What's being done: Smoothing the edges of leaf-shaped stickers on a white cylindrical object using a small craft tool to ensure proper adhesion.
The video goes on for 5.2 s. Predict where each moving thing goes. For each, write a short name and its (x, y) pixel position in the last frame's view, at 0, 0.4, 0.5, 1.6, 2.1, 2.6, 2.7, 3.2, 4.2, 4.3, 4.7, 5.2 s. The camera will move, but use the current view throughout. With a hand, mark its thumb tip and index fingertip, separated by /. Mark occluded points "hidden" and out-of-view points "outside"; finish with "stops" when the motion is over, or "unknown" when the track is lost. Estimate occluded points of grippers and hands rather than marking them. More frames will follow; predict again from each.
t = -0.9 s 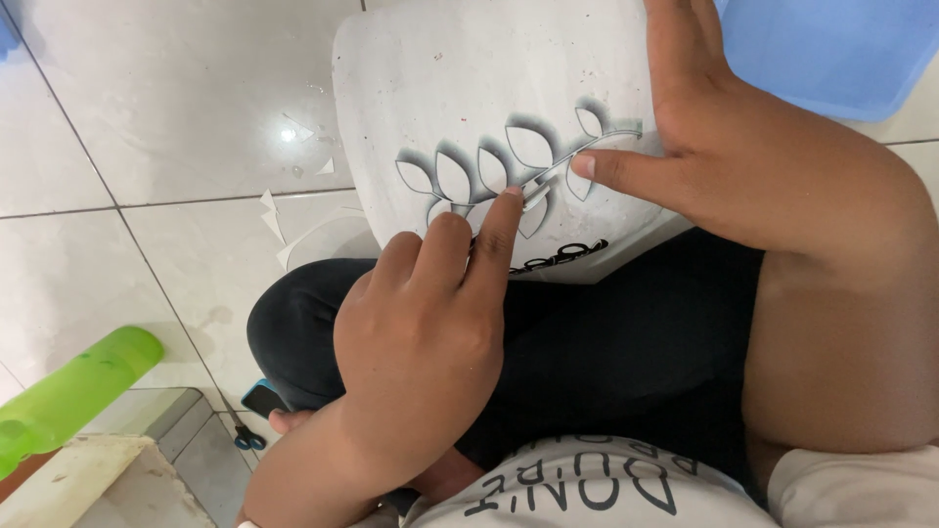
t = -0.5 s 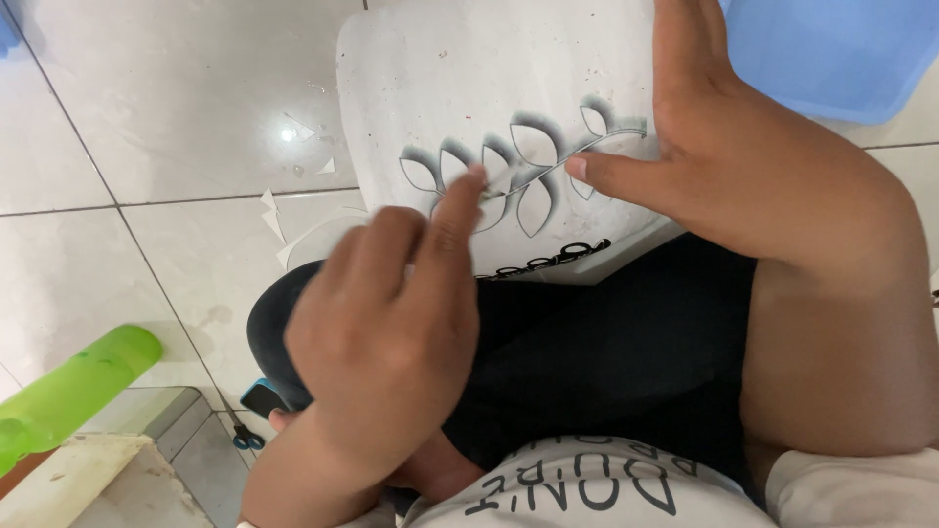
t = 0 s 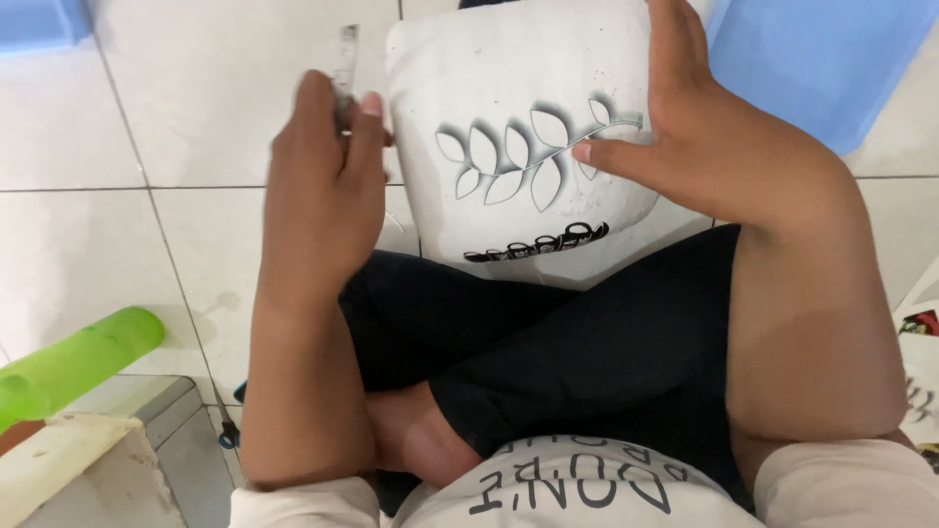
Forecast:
white cylindrical pot with leaf stickers: (525, 139) (532, 151) (533, 153) (555, 142) (546, 148) stops
slim metal craft knife: (346, 100) (352, 105) (350, 106) (497, 121) (494, 144) (496, 146) (498, 145) (503, 143) (462, 115) (462, 114) (454, 104) (451, 100)
left hand: (360, 94)/(345, 131) (396, 98)/(364, 124) (396, 98)/(365, 126) (491, 116)/(553, 85) (480, 133)/(546, 118) (475, 136)/(542, 117) (476, 135)/(542, 118) (493, 130)/(533, 126) (460, 102)/(517, 113) (453, 104)/(518, 111) (458, 96)/(516, 104) (450, 92)/(511, 100)
right hand: (581, 143)/outside (636, 92)/(670, 8) (647, 106)/(640, 90) (601, 85)/outside (592, 127)/(550, 7) (586, 122)/outside stops

